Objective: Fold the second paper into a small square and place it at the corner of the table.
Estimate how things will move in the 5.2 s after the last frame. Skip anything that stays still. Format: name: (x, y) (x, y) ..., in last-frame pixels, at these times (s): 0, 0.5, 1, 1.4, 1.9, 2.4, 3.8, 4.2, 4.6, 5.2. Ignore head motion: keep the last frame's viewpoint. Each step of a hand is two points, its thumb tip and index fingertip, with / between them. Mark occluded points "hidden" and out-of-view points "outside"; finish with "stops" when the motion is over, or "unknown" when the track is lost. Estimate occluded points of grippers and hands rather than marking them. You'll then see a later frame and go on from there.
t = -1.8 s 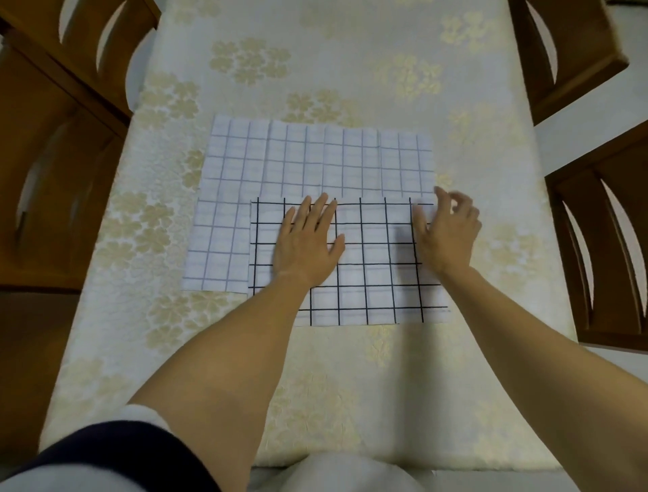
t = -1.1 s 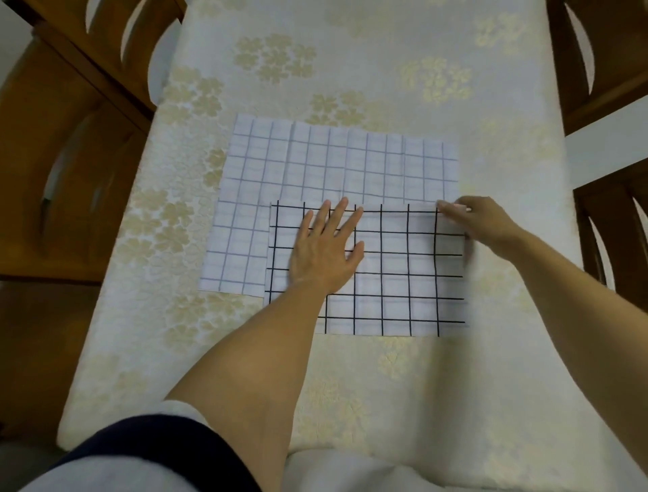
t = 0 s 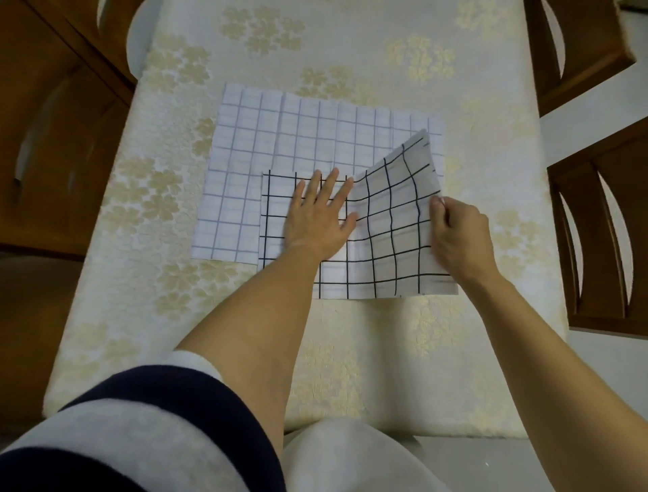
white paper with black grid lines: (359, 233) (337, 233) (311, 235) (308, 235) (308, 234) (309, 235) (307, 235) (306, 238) (363, 251) (367, 240)
left hand: (354, 211)/(346, 176) (315, 125)/(330, 147) (282, 180)/(270, 194) (264, 181)/(256, 167) (263, 183)/(255, 173) (332, 208)/(344, 186) (348, 213)/(357, 186) (342, 224)/(351, 211) (344, 202)/(339, 202) (320, 193)/(316, 196)
right hand: (438, 198)/(442, 231) (376, 189)/(377, 224) (320, 228)/(328, 198) (307, 247)/(314, 215) (297, 251)/(301, 216) (351, 217)/(353, 194) (354, 270)/(358, 261) (345, 245)/(354, 250) (380, 208)/(383, 204) (410, 196)/(412, 201)

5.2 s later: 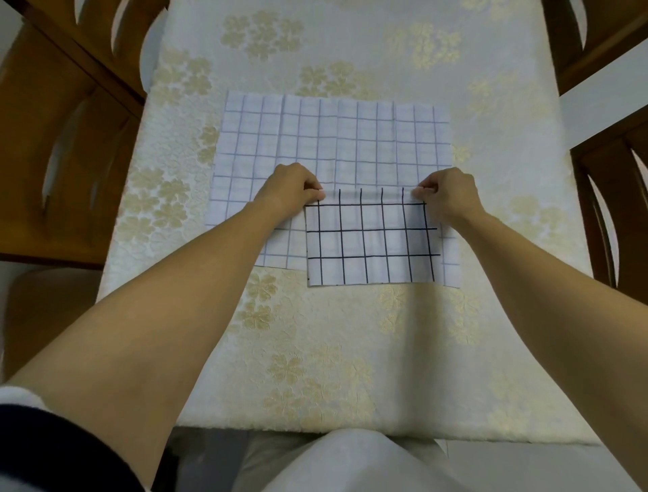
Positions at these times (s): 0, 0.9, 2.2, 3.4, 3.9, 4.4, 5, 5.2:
white paper with black grid lines: (373, 236) (369, 236) (369, 236) (364, 232) (339, 232) (326, 237) (344, 235) (343, 225)
left hand: (322, 192)/(319, 194) (344, 216)/(318, 182) (336, 225)/(309, 191) (361, 229)/(350, 191) (304, 184)/(318, 183) (317, 190)/(334, 211) (350, 195)/(344, 185) (337, 182)/(345, 182)
right hand: (416, 188)/(420, 194) (404, 213)/(420, 186) (390, 223)/(409, 193) (405, 204)/(412, 230) (375, 196)/(377, 227) (327, 196)/(320, 207) (356, 261)/(390, 213) (383, 250)/(387, 225)

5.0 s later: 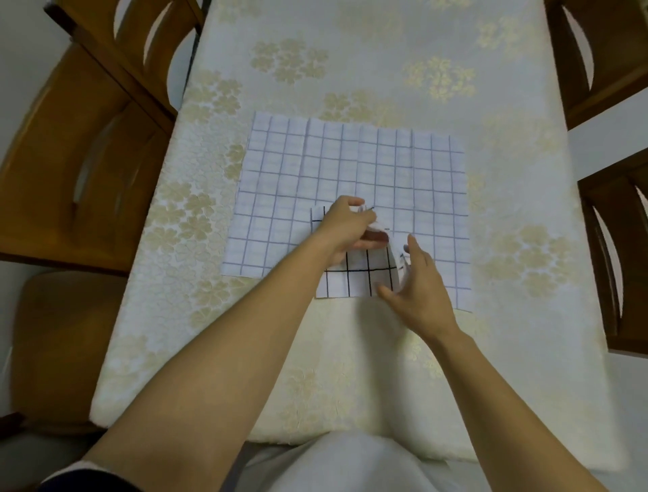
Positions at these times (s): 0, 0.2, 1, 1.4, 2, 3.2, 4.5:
white paper with black grid lines: (364, 256) (365, 247) (348, 247) (350, 253) (372, 234) (375, 245) (362, 261)
left hand: (372, 218)/(365, 208) (360, 205)/(367, 206) (314, 212)/(312, 192) (344, 225)/(358, 208) (349, 199)/(346, 201) (338, 236)/(322, 229) (358, 253)/(346, 220)
right hand: (375, 282)/(409, 237) (401, 272)/(405, 248) (380, 287)/(377, 255) (364, 234)/(375, 233) (397, 223)/(401, 227) (408, 216)/(407, 229) (371, 255)/(381, 226)

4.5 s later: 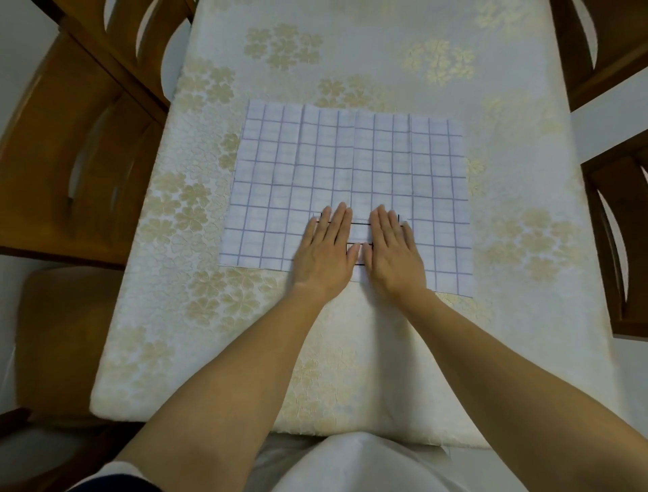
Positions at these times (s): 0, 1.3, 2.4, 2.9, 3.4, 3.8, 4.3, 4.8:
white paper with black grid lines: (359, 249) (359, 249) (361, 254) (368, 186) (363, 318) outside outside outside
left hand: (355, 241)/(342, 207) (339, 232)/(323, 197) (342, 234)/(334, 213) (326, 161)/(328, 165) (272, 256)/(273, 297) outside/(484, 483) outside outside
right hand: (369, 242)/(379, 212) (382, 229)/(398, 199) (391, 225)/(396, 221) (426, 144)/(429, 145) (471, 277)/(438, 283) outside outside outside

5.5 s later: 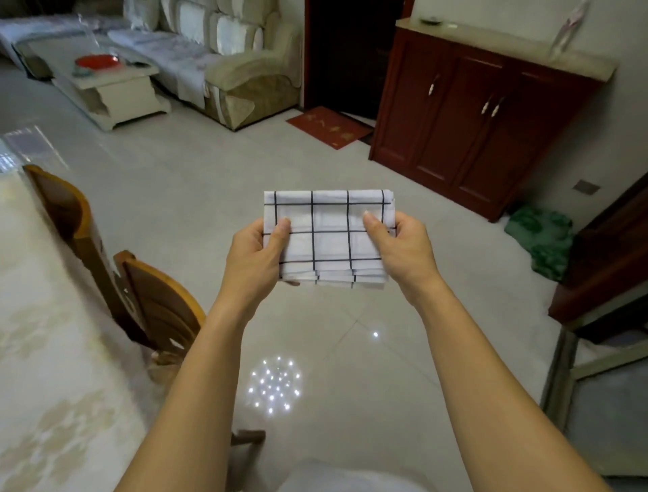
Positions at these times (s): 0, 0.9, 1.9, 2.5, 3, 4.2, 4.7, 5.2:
white paper with black grid lines: (330, 236) (254, 138) (129, 95) (56, 72) outside outside outside outside
left hand: (284, 221)/(296, 228) (223, 122)/(227, 126) (94, 79)/(107, 89) (17, 58)/(23, 64) outside outside outside outside
right hand: (366, 212)/(365, 231) (267, 116)/(266, 124) (137, 79)/(140, 88) (57, 54)/(57, 57) outside outside outside outside

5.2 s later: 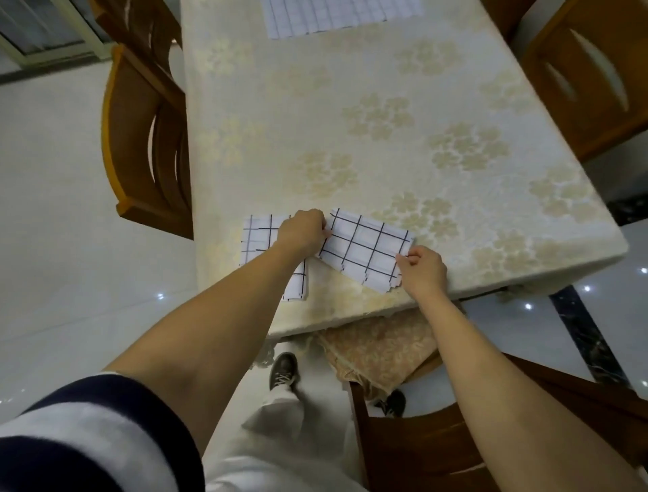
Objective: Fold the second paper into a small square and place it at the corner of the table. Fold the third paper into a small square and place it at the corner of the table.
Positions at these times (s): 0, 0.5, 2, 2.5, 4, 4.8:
left hand: (327, 228)/(319, 230) (348, 235)/(358, 209) (34, 312)/(30, 266) outside outside outside
right hand: (400, 255)/(404, 259) (379, 239)/(388, 215) (117, 271)/(138, 242) outside outside outside

